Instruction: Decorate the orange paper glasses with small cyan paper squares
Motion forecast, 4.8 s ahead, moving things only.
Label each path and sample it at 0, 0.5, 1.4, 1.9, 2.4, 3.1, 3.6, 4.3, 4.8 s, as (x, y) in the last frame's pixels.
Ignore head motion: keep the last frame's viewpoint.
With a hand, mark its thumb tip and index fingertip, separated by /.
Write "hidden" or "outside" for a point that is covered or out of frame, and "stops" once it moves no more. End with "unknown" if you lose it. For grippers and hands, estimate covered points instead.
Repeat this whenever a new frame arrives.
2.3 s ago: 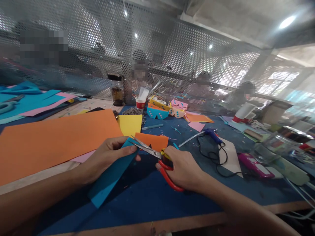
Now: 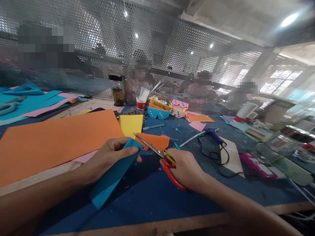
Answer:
red and yellow handled scissors: (161, 155) (157, 143) (158, 145) (161, 153) (161, 157) (161, 159) stops
cyan paper rectangle: (115, 174) (116, 180) (117, 176) (118, 172) (117, 172) (117, 172) (115, 174) stops
left hand: (139, 148)/(140, 154) (144, 155)/(142, 162) (141, 150)/(139, 157) (139, 144)/(139, 149) (140, 144)/(140, 150) (139, 144)/(139, 150) (139, 146)/(139, 152) stops
right hand: (163, 162)/(169, 163) (147, 154)/(152, 157) (148, 159)/(156, 159) (154, 166)/(168, 165) (154, 169)/(170, 171) (153, 173)/(167, 173) (153, 173)/(167, 174) (153, 174)/(170, 175) (153, 174)/(170, 175)

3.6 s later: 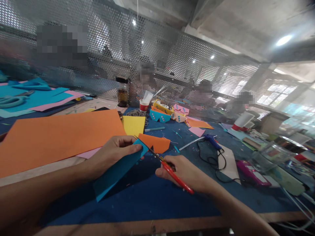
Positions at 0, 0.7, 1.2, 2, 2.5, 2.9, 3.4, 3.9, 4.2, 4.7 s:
red and yellow handled scissors: (161, 161) (162, 161) (162, 161) (158, 147) (160, 141) (161, 143) (168, 139) stops
cyan paper rectangle: (120, 170) (119, 170) (119, 170) (119, 179) (124, 177) (125, 178) (136, 175) (138, 173) (137, 173) (135, 172)
left hand: (143, 146)/(142, 151) (144, 146)/(143, 152) (144, 146)/(143, 151) (148, 156)/(144, 164) (147, 152)/(141, 161) (148, 156)/(140, 162) (147, 154)/(141, 162) (148, 155)/(141, 163) (148, 156)/(141, 163) (146, 153)/(140, 160)
right hand: (155, 172)/(167, 175) (155, 173)/(170, 175) (154, 173)/(170, 175) (149, 159)/(155, 162) (149, 155)/(156, 156) (150, 156)/(156, 158) (157, 148)/(161, 151) stops

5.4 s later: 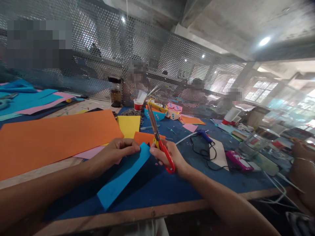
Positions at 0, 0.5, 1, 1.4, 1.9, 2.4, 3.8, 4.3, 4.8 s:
red and yellow handled scissors: (158, 138) (153, 144) (151, 146) (150, 147) (151, 146) (152, 146) (167, 130) (164, 128) (173, 124)
cyan paper rectangle: (124, 176) (118, 175) (114, 177) (113, 178) (115, 176) (116, 176) (120, 151) (125, 146) (125, 148)
orange paper glasses: (149, 138) (149, 138) (149, 138) (149, 138) (149, 138) (149, 138) (150, 139) (154, 139) (157, 130)
left hand: (142, 147)/(137, 155) (139, 149)/(134, 155) (141, 149)/(136, 154) (139, 150)/(135, 155) (141, 148)/(137, 154) (142, 147)/(137, 154) (136, 133)/(134, 137) (140, 132)/(138, 139) unknown
right hand: (148, 150)/(152, 152) (145, 156)/(149, 158) (142, 161)/(148, 161) (140, 162)/(147, 161) (141, 160)/(148, 160) (142, 159)/(149, 159) (165, 135)/(165, 136) (164, 134)/(164, 133) (167, 130)/(168, 130)

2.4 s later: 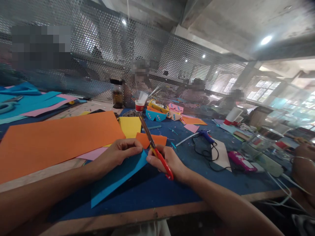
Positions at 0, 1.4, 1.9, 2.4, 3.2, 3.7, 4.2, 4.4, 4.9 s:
red and yellow handled scissors: (154, 147) (168, 131) (166, 129) (174, 125) (163, 145) (169, 132) (177, 129) stops
cyan paper rectangle: (119, 177) (123, 152) (127, 147) (127, 149) (127, 151) (137, 158) (146, 163) (151, 169) (144, 155)
orange paper glasses: (153, 140) (152, 141) (155, 140) (158, 132) stops
left hand: (144, 148)/(139, 155) (138, 135)/(136, 138) (142, 133)/(139, 140) unknown
right hand: (144, 160)/(152, 160) (166, 136)/(167, 137) (166, 135)/(165, 134) (168, 131)/(170, 131) (157, 153)/(167, 156) (161, 147)/(162, 145) (166, 144)/(169, 142) (168, 144)/(169, 141) (170, 134)/(167, 140)

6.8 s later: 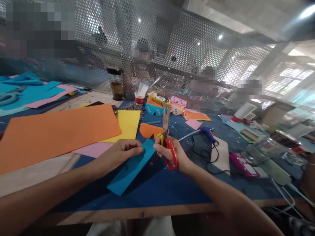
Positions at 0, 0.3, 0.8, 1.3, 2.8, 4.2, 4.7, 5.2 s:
red and yellow handled scissors: (166, 134) (163, 137) (161, 138) (158, 144) (162, 150) (161, 155) stops
cyan paper rectangle: (132, 167) (130, 172) (127, 171) (123, 173) (121, 159) (121, 162) stops
left hand: (146, 149)/(141, 156) (148, 151)/(140, 158) (149, 153)/(147, 160) (150, 154)/(147, 162) (141, 140)/(140, 145) (143, 142)/(143, 148) stops
right hand: (152, 148)/(157, 148) (149, 150)/(154, 149) (148, 152)/(154, 151) (145, 156)/(154, 157) (156, 158)/(167, 154) (153, 164)/(166, 160) stops

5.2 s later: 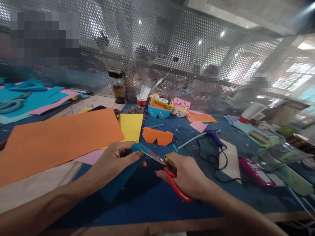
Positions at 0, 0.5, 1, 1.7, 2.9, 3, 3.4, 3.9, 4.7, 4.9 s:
red and yellow handled scissors: (165, 163) (166, 163) (166, 163) (165, 163) (166, 163) (166, 163) (166, 163) (167, 164) (171, 153) (174, 150)
cyan paper rectangle: (122, 175) (122, 176) (120, 177) (119, 178) (119, 178) (118, 178) (118, 178) (117, 178) (116, 166) (115, 157)
left hand: (147, 153)/(146, 158) (148, 154)/(147, 158) (148, 154)/(146, 159) (147, 152)/(145, 160) (146, 153)/(144, 161) (146, 152)/(144, 162) (147, 152)/(144, 162) (147, 153)/(144, 163) (141, 141)/(138, 150) (134, 132)/(134, 137)
right hand: (158, 173)/(170, 170) (158, 172)/(169, 168) (158, 172)/(170, 169) (158, 171)/(171, 169) (160, 169)/(174, 170) (160, 169)/(174, 170) (161, 168)/(173, 170) (162, 168)/(174, 171) (164, 159)/(179, 166) (168, 153)/(180, 160)

